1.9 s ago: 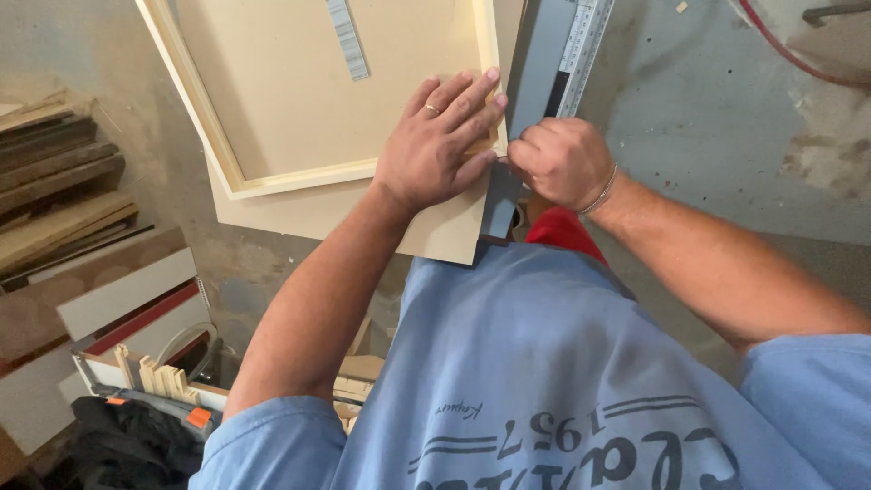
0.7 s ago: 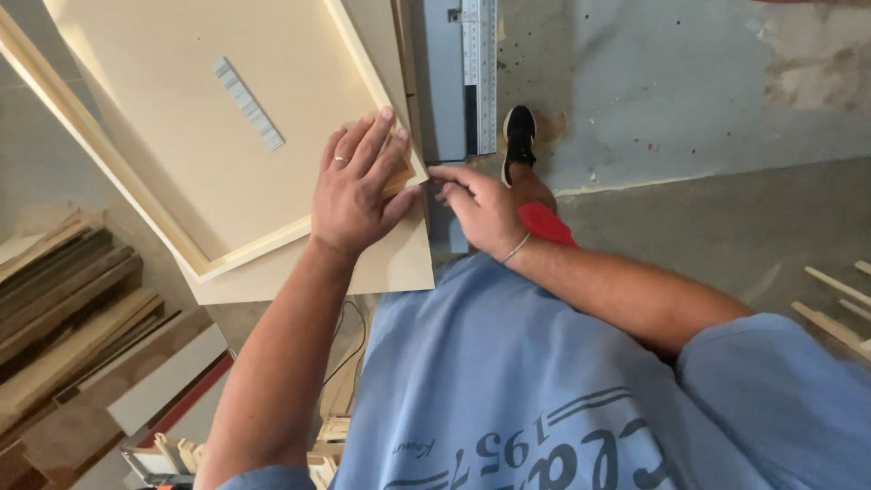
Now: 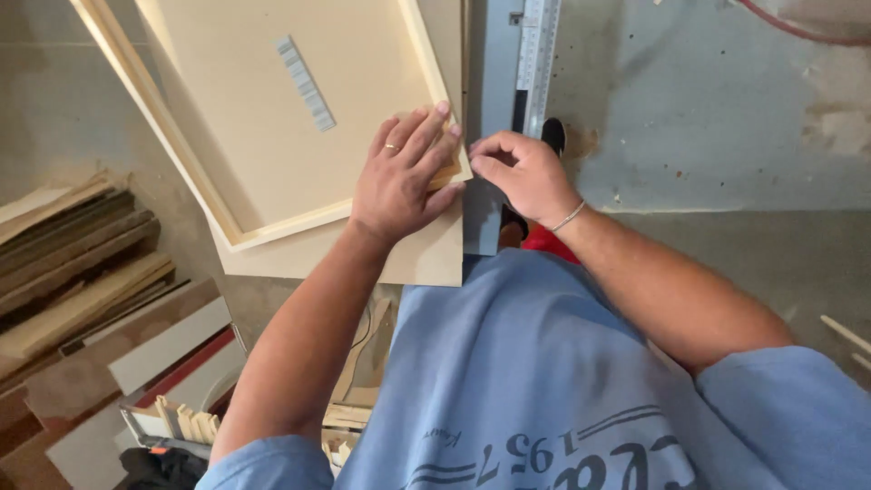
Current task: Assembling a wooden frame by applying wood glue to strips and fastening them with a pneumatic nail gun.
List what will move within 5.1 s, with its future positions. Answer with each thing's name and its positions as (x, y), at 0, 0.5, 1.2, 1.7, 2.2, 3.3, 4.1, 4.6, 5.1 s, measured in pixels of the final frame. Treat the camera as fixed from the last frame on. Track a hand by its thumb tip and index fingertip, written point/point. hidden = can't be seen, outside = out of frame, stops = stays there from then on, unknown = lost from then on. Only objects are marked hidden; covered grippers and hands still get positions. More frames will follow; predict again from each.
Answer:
right hand: (474, 161)/(472, 157) (468, 167)/(479, 167) outside unknown

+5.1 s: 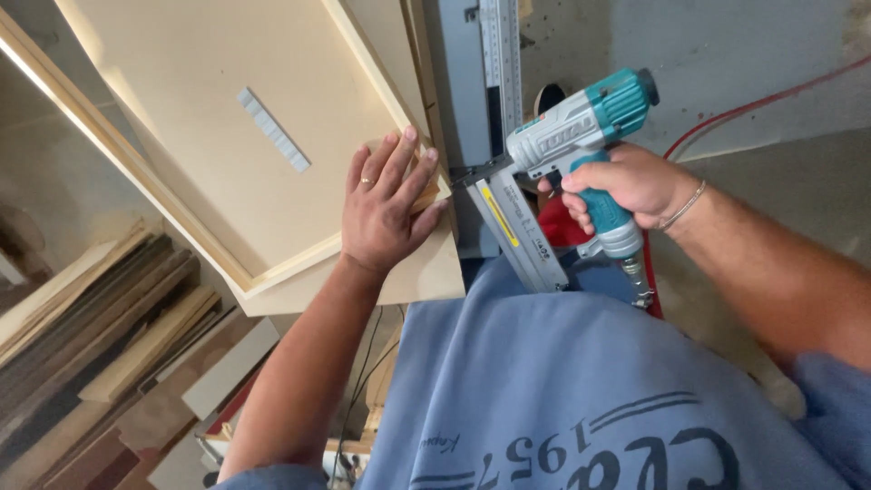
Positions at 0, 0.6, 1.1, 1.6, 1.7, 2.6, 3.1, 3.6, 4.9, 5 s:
teal and grey pneumatic nail gun: (568, 143) (572, 146) (563, 147) (571, 142) (550, 160) (673, 43) outside (773, 55) (700, 95) (704, 85)
rectangular light wooden frame: (218, 93) (218, 93) (218, 93) (218, 93) (218, 93) (218, 93) (218, 93) (218, 93) (205, 133) (205, 135)
left hand: (447, 199)/(437, 153) (449, 200)/(437, 155) (445, 202)/(432, 156) (422, 240)/(400, 193) (408, 284)/(379, 237) (556, 239)/(494, 172) (582, 223)/(520, 137) (568, 211)/(522, 164) (379, 240)/(381, 233) (378, 245)/(380, 236)
right hand: (557, 182)/(581, 209) (564, 182)/(585, 209) (558, 182)/(580, 206) (563, 180)/(575, 204) (549, 197)/(538, 209) (627, 102)/(619, 152) (731, 38)/(708, 105) (714, 111)/(685, 152) (714, 104)/(683, 90) (714, 97)/(683, 82)

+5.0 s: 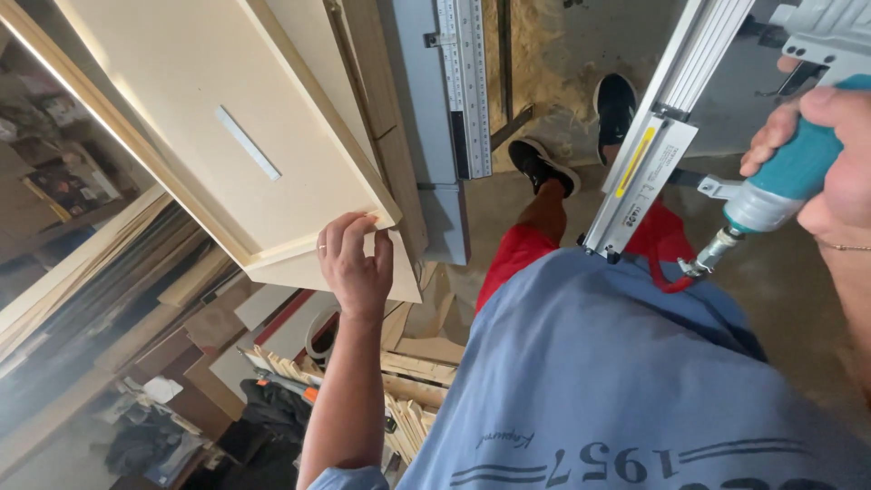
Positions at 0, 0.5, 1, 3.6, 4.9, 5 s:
teal and grey pneumatic nail gun: (803, 75) (777, 62) (731, 115) hidden (610, 329) (674, 253)
silver strip of nails: (248, 143) (248, 143) (248, 143) hidden (197, 130) (197, 106)
rectangular light wooden frame: (201, 102) (197, 117) (216, 108) hidden (164, 40) (164, 40)
left hand: (374, 230)/(374, 222) (376, 197)/(367, 218) (351, 199)/(336, 227) (366, 446)/(361, 442) (243, 120)/(243, 112) (238, 106)/(249, 94)
right hand: (812, 95)/(776, 66) (784, 84)/(745, 62) (769, 221)/(742, 140) (295, 325)/(308, 322) (589, 332)/(596, 364) (632, 277)/(630, 319)

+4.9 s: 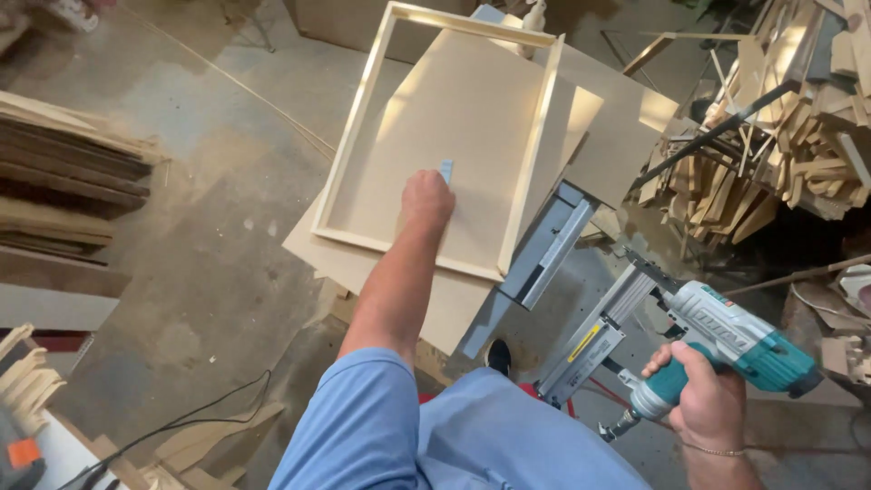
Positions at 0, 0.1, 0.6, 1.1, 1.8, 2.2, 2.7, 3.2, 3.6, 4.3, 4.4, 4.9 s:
teal and grey pneumatic nail gun: (694, 333) (726, 309) (776, 258) (785, 225) (737, 215) (755, 221) (737, 213) (729, 220) (745, 227) (694, 172) (677, 159) (633, 110)
silver strip of nails: (446, 174) (446, 170) (476, 171) hidden hidden hidden hidden hidden hidden hidden hidden hidden
left hand: (445, 191)/(439, 188) (441, 185)/(443, 186) (479, 180)/(473, 183) (631, 237)/(632, 246) (664, 218)/(651, 220) (661, 237)/(630, 228) (606, 336)/(574, 336) (609, 323)/(583, 320) (627, 300)/(598, 297) (603, 292)/(586, 277) (571, 302)/(561, 298) (486, 311)/(482, 315)
right hand: (675, 343)/(669, 363) (697, 324)/(690, 343) (730, 270)/(719, 290) (740, 234)/(732, 264) (696, 229)/(691, 248) (726, 222)/(716, 240) (722, 205)/(719, 217) (717, 214)/(708, 234) (729, 220)/(715, 247) (681, 187)/(682, 197) (671, 173)/(670, 180) (642, 126)/(646, 138)

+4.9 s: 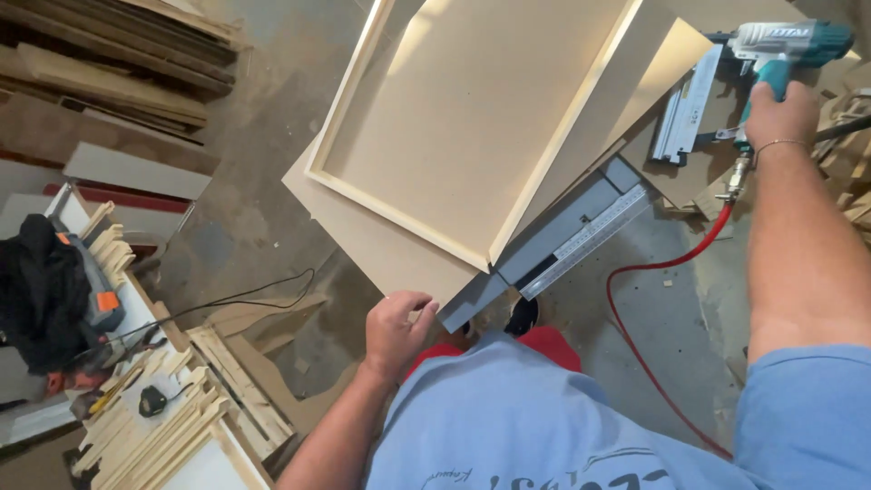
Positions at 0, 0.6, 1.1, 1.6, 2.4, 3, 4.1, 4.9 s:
teal and grey pneumatic nail gun: (762, 57) (737, 62) hidden hidden hidden hidden hidden hidden
rectangular light wooden frame: (476, 75) (464, 75) (458, 99) (449, 103) (447, 108) (444, 110) (441, 112) (467, 101)
left hand: (434, 303)/(432, 305) (476, 269)/(480, 230) (477, 268)/(500, 230) (480, 268)/(500, 238) (482, 267)/(498, 238) (480, 270)/(508, 238) (480, 271)/(512, 239) (485, 270)/(515, 239)
right hand: (767, 84)/(770, 103) (644, 160)/(656, 157) (506, 232)/(521, 240) (503, 246)/(514, 243) (499, 249)/(504, 255) (494, 249)/(505, 261) (496, 253)/(499, 263) (492, 264)/(496, 263)

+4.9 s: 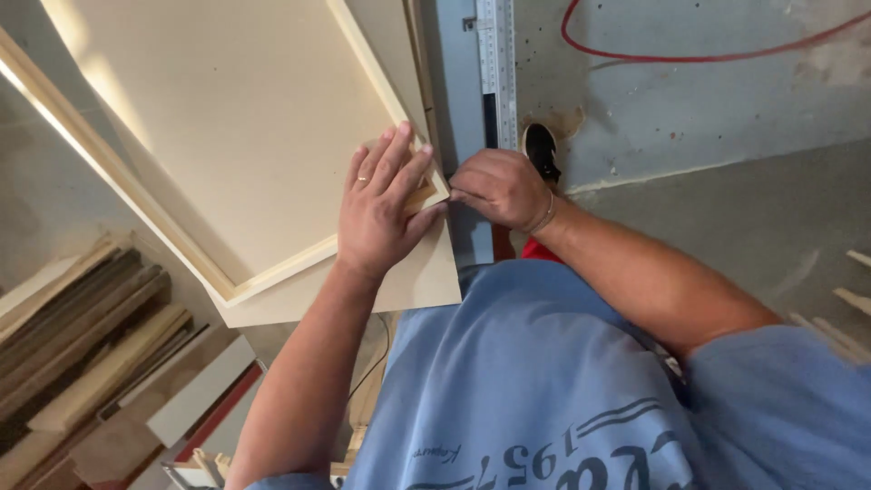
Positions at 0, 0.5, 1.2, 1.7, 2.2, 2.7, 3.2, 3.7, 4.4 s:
rectangular light wooden frame: (218, 93) (210, 83) (209, 99) (215, 106) (217, 116) (225, 125) (237, 149) (238, 152) (245, 163)
left hand: (446, 203)/(432, 147) (443, 204)/(431, 147) (446, 203)/(438, 153) (448, 204)/(443, 164) (447, 206)/(442, 167) stops

